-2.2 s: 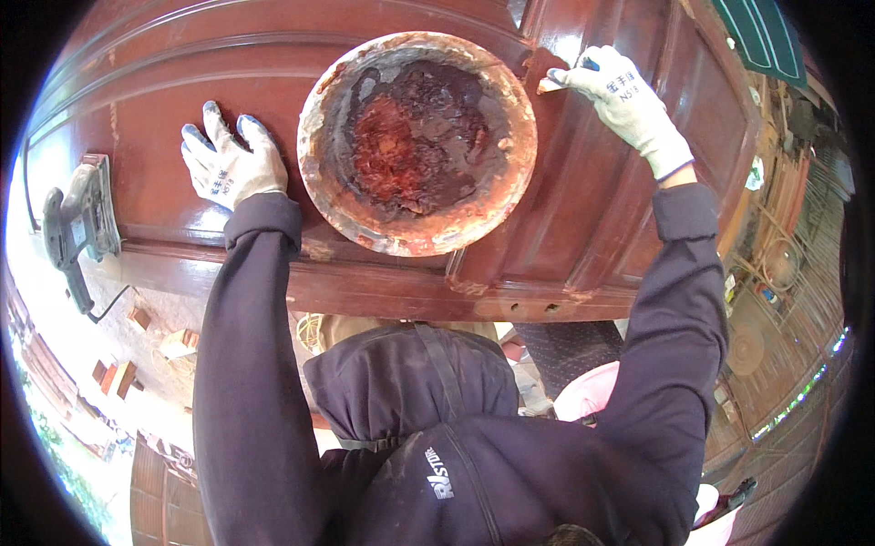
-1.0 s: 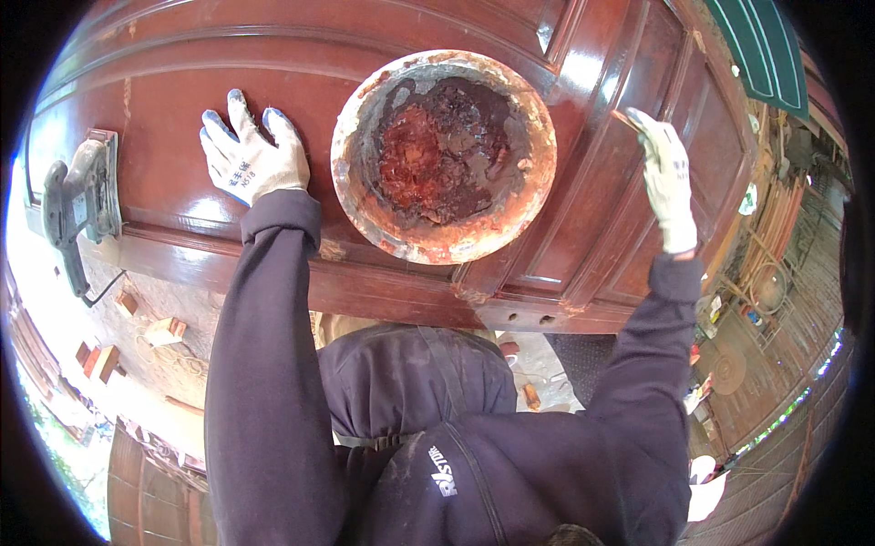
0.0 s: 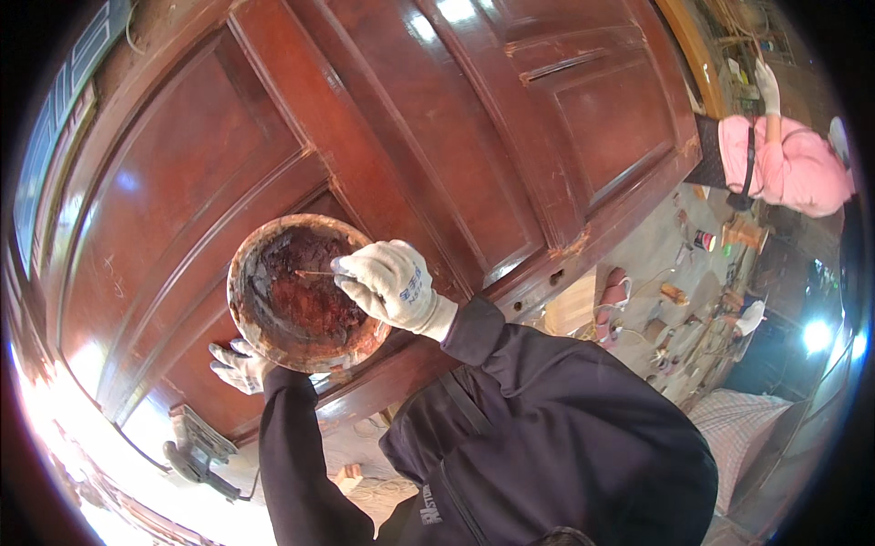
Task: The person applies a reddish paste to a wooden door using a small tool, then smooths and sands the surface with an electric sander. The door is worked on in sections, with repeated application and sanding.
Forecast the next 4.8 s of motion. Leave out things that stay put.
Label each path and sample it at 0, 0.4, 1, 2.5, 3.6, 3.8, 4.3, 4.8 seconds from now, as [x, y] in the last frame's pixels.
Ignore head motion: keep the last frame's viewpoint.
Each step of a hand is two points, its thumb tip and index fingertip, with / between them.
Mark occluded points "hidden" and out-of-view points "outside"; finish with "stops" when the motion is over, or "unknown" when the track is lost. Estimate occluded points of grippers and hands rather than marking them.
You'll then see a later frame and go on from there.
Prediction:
small putty knife: [323, 273] [349, 235] [513, 137] [502, 74] [496, 92] [499, 75] [497, 69] [497, 88]
left hand: [232, 343]/[210, 347] [224, 344]/[204, 350] [244, 176]/[231, 150] [431, 100]/[395, 64] stops
right hand: [338, 283]/[337, 268] [377, 245]/[379, 237] [526, 151]/[536, 136] [511, 87]/[518, 70] [501, 105]/[509, 85] [501, 96]/[509, 78] [500, 88]/[511, 69] [505, 99]/[514, 79]

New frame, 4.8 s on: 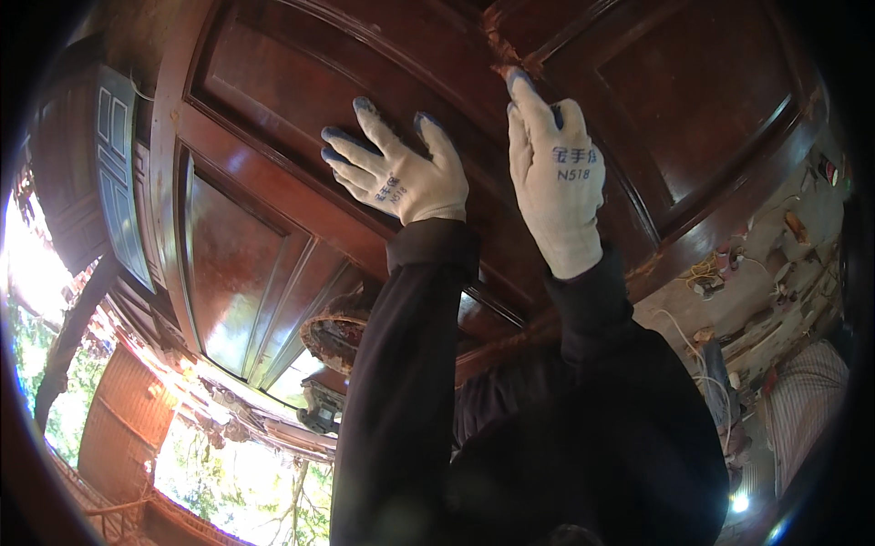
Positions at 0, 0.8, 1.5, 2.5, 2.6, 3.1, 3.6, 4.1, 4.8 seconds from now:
small putty knife: [509, 71] [542, 264] [580, 333] [584, 410] [530, 412] [391, 333] [389, 335] [389, 335] hidden
left hand: [424, 122]/[353, 105] [402, 111]/[335, 100] [391, 101]/[324, 90] [476, 387]/[481, 373] [442, 386]/[446, 371] [462, 406]/[459, 397] [492, 404]/[490, 391] [558, 368]/[565, 368] [491, 376]/[491, 366]
right hand: [514, 106]/[520, 68] [558, 292]/[582, 274] [589, 341]/[601, 333] [590, 418]/[594, 413] [546, 420]/[548, 413] [400, 335]/[392, 314] [517, 360]/[508, 349] [484, 391]/[480, 381] [369, 429]/[355, 426]

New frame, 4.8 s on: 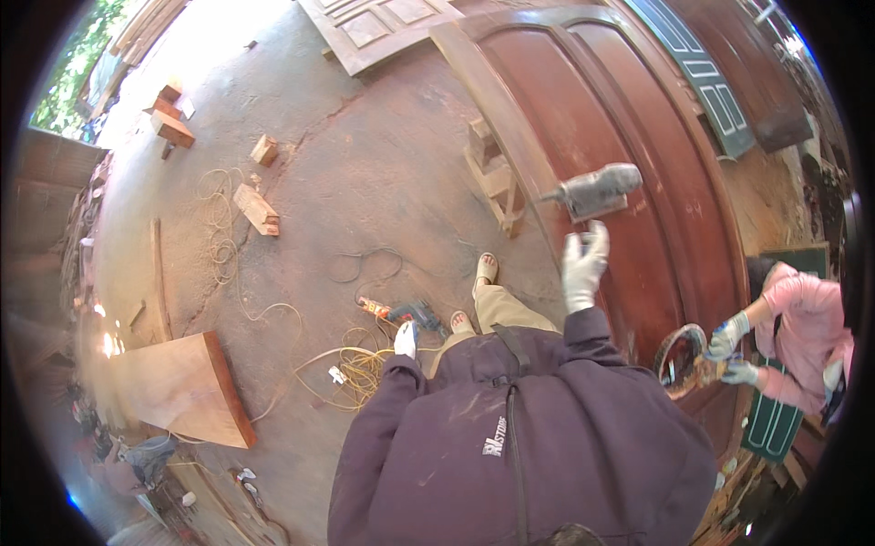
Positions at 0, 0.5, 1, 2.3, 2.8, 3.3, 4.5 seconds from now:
gray electric sander: [597, 191] [596, 197] [543, 154] [531, 145] [468, 51] [463, 29] [451, 13]
left hand: [403, 321]/[407, 319] [381, 263]/[389, 264] [347, 164]/[352, 168] [550, 134]/[545, 144] [477, 36]/[475, 48] [480, 18]/[477, 29] [456, 0]/[458, 10]
right hand: [565, 235]/[581, 224] [589, 177]/[594, 198] [550, 166]/[558, 167] [522, 165]/[551, 139] [459, 58]/[477, 40] [450, 19]/[471, 13] [436, 14]/[452, 1]

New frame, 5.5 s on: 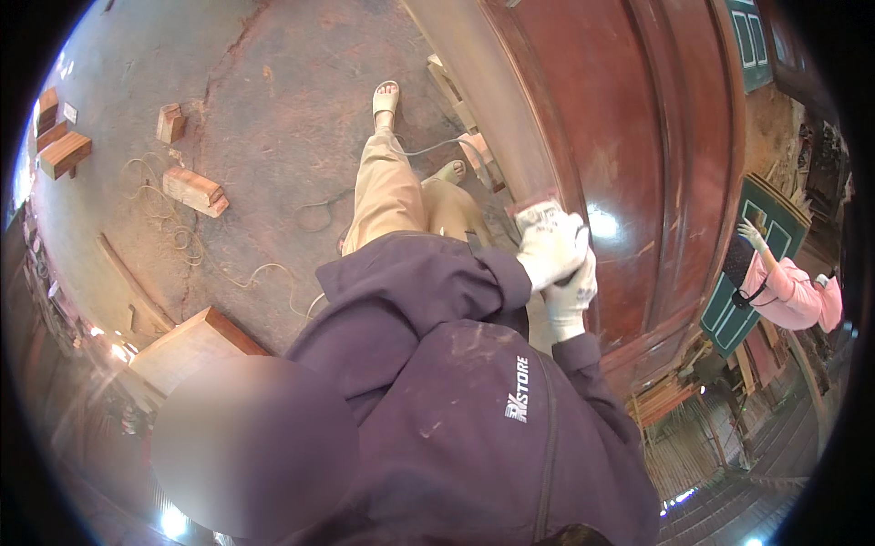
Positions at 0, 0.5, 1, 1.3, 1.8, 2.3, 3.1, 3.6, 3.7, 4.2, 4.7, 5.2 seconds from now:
gray electric sander: [550, 239] [416, 8] [542, 108] [579, 243] [574, 156] [557, 141] [534, 208] [510, 124] [529, 169] [560, 289] [506, 149] [549, 194]
left hand: [582, 232]/[575, 232] outside [571, 68]/[555, 76] [607, 227]/[594, 228] [593, 106]/[578, 116] [579, 94]/[566, 104] [553, 163]/[541, 165] [469, 6]/[474, 17] [526, 83]/[521, 90] [588, 296]/[584, 289] [482, 54]/[481, 57] [577, 148]/[561, 150]
right hand: [540, 265]/[581, 237] [391, 11]/outside [527, 104]/[559, 98] [565, 257]/[602, 240] [554, 154]/[591, 124] [541, 138]/[581, 117] [503, 208]/[552, 173] [476, 68]/[490, 55] [496, 139]/[515, 122] [543, 306]/[582, 288] [445, 115]/[486, 89] [540, 190]/[573, 177]

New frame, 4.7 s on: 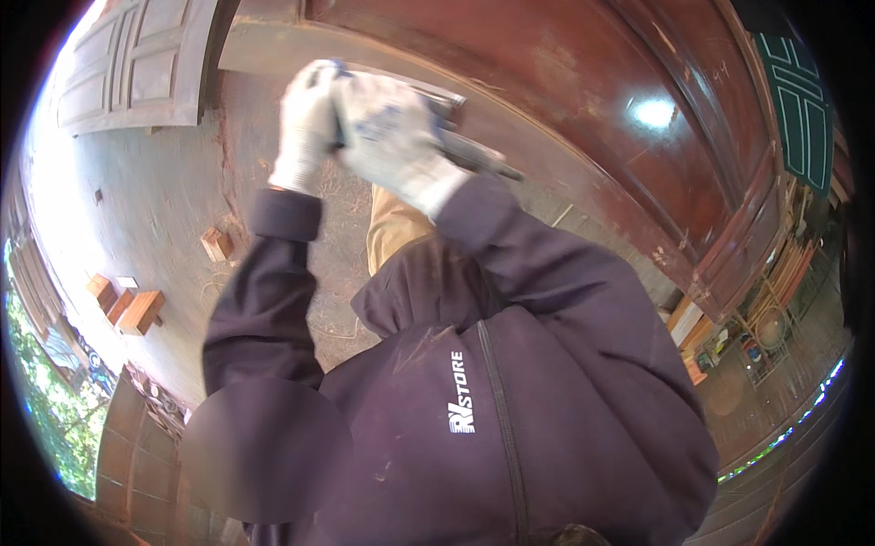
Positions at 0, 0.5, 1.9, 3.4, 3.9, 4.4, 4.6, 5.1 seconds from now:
gray electric sander: [417, 120] [492, 130] [587, 176] [525, 155] [265, 30] [275, 44] [244, 44] [239, 50]
left hand: [328, 67]/[337, 66] [485, 67]/[482, 78] [620, 164]/[612, 167] [570, 146]/[546, 145] outside/[260, 1] [279, 1]/[287, 18] [239, 1]/[248, 11] [239, 11]/[247, 23]
right hand: [336, 138]/[345, 92] [472, 135]/[495, 98] [586, 209]/[619, 171] [527, 202]/[557, 143] [256, 56]/[256, 0] [271, 77]/[290, 6] [242, 66]/[239, 5] [250, 82]/[256, 17]

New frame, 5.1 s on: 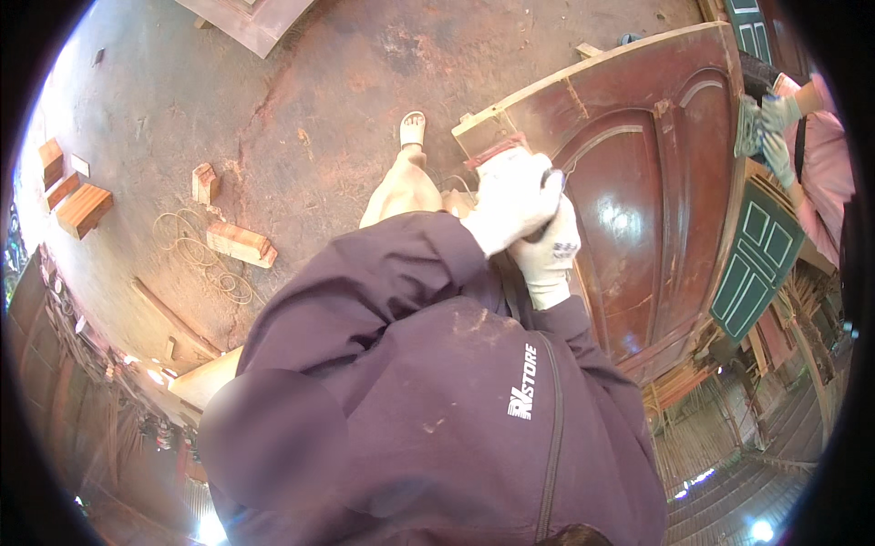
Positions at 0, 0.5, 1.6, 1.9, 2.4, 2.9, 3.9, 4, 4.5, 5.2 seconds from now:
gray electric sander: [520, 188] [516, 182] [547, 172] [539, 206] [546, 208] [506, 117] [582, 126] [561, 182] [560, 128] [567, 234]
left hand: [557, 175]/[543, 175] [541, 142]/[528, 146] [572, 125]/[559, 135] [569, 193]/[557, 194] [581, 202]/[568, 205] [524, 62]/[516, 69] [607, 83]/[598, 78] [579, 146]/[566, 137] [578, 93]/[570, 86] [596, 195]/[586, 192]
right hand: [509, 223]/[554, 182] [492, 197]/[539, 150] [517, 169]/[563, 139] [520, 238]/[567, 203] [530, 244]/[575, 210] [486, 109]/[520, 84] [579, 106]/[607, 100] [537, 173]/[581, 151] [536, 119]/[581, 94] [555, 231]/[591, 203]

